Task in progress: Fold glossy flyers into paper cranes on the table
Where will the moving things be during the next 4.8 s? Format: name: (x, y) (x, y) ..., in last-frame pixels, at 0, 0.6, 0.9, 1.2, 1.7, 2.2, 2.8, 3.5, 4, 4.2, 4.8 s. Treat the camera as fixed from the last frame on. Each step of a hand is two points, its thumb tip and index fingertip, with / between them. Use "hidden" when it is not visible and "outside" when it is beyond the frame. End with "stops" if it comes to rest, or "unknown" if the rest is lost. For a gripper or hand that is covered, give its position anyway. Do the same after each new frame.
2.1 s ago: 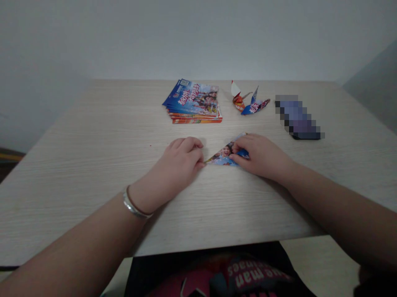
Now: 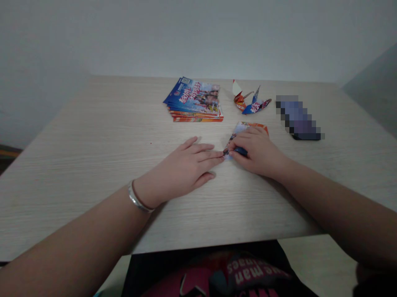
left hand: (213, 175)/(224, 160) (212, 175)/(225, 162) (212, 175)/(225, 161) (212, 175)/(223, 162) (212, 176)/(223, 162) (211, 175)/(224, 164) (211, 180)/(223, 171) stops
right hand: (230, 152)/(230, 154) (227, 153)/(229, 155) (226, 153)/(229, 155) (226, 153)/(229, 155) (225, 156)/(230, 156) (228, 157)/(229, 157) (230, 160)/(232, 161) (225, 158)/(228, 158) stops

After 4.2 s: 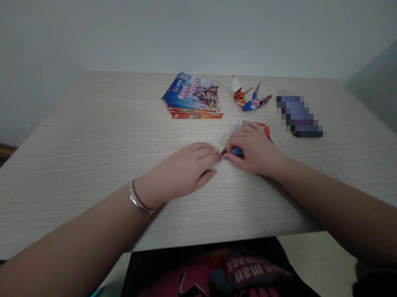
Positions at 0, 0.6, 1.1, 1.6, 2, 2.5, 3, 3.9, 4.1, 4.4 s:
partly folded glossy flyer: (243, 139) (244, 139) (245, 139) (242, 139) (234, 132) stops
left hand: (216, 173)/(222, 163) (218, 174)/(223, 164) (212, 172)/(221, 163) (218, 175)/(224, 164) (216, 172)/(220, 157) (216, 172)/(220, 157) (219, 173)/(226, 153) (217, 174)/(225, 154) (214, 176)/(220, 156) (212, 171)/(216, 161)
right hand: (225, 155)/(228, 155) (226, 154)/(230, 155) (227, 155)/(230, 155) (236, 150)/(239, 146) (237, 138)/(238, 119) (244, 136)/(241, 120) (242, 135)/(245, 132) (237, 155)/(227, 154) (237, 161)/(224, 156) (239, 163)/(224, 156)

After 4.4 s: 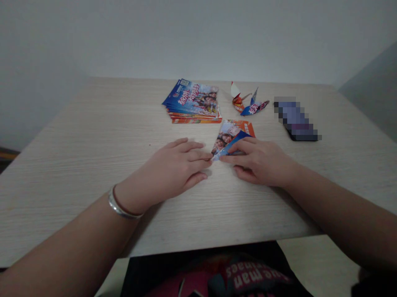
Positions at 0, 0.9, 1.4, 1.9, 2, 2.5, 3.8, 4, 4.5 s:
partly folded glossy flyer: (231, 138) (230, 137) (230, 137) (234, 136) (233, 137) (231, 139) (222, 133) (220, 136) (219, 145)
left hand: (208, 175)/(213, 165) (209, 170)/(213, 164) (209, 170)/(214, 164) (211, 170)/(213, 165) (211, 169)/(211, 165) (214, 160)/(207, 159) (192, 142)/(190, 146) (196, 142)/(194, 143) (204, 153)/(202, 158)
right hand: (234, 167)/(221, 161) (243, 157)/(231, 157) (253, 148)/(243, 151) (269, 132)/(263, 136) (255, 138)/(248, 134) (228, 151)/(224, 152) (247, 140)/(242, 133) (240, 144)/(233, 144) (225, 153)/(223, 158)

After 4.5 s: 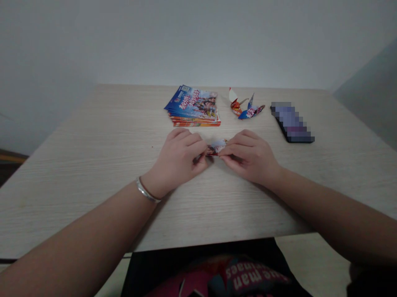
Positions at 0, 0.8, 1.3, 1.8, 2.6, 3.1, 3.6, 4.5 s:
partly folded glossy flyer: (217, 148) (224, 144) (235, 141) (216, 157) (211, 157) stops
left hand: (204, 154)/(202, 159) (188, 150)/(188, 154) (184, 146)/(182, 149) (208, 168)/(214, 157) (208, 168)/(207, 142) (208, 169)/(209, 140) (204, 165)/(212, 161) (205, 166)/(209, 137)
right hand: (222, 155)/(220, 159) (238, 144)/(236, 148) (247, 140)/(244, 143) (230, 159)/(230, 158) (225, 159)/(215, 134) (228, 156)/(214, 143) (233, 167)/(226, 165) (233, 166)/(228, 161)

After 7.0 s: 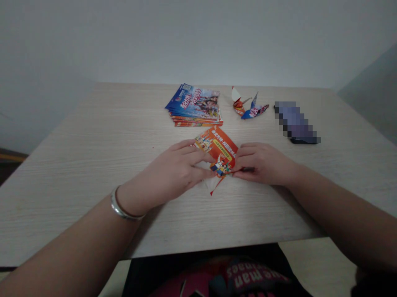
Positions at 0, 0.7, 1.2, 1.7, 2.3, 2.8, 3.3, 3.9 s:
partly folded glossy flyer: (215, 154) (211, 150) (209, 146) (208, 144) (205, 143) (206, 142) (206, 142) (199, 138)
left hand: (206, 176)/(218, 176) (206, 173)/(207, 172) (202, 155)/(197, 161) (199, 156)/(200, 146) (197, 165)/(205, 157) (197, 163)/(205, 155) (198, 163)/(205, 156) (206, 167)/(207, 151)
right hand: (233, 175)/(233, 175) (229, 173)/(233, 171) (227, 162)/(227, 159) (224, 162)/(217, 155) (224, 160)/(218, 155) (225, 158)/(219, 154) (227, 158)/(225, 156) (233, 152)/(225, 150)

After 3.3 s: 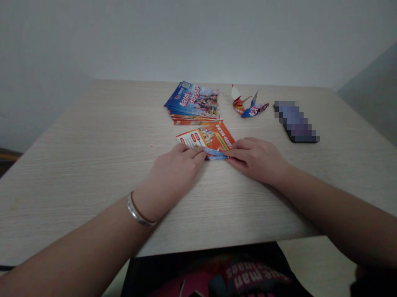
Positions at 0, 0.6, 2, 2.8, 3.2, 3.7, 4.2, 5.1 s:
partly folded glossy flyer: (207, 142) (199, 138) stops
left hand: (198, 164)/(205, 156) (207, 168)/(207, 151) (215, 173)/(213, 152) (216, 175)/(213, 151) (216, 175)/(214, 152) (215, 173)/(215, 154) (218, 176)/(214, 154) (219, 176)/(216, 154)
right hand: (228, 159)/(225, 157) (234, 152)/(225, 150) (235, 154)/(228, 152) (234, 154)/(228, 153) (235, 155)/(228, 154) (239, 155)/(233, 154) (239, 154)/(231, 152) (235, 155)/(226, 152)

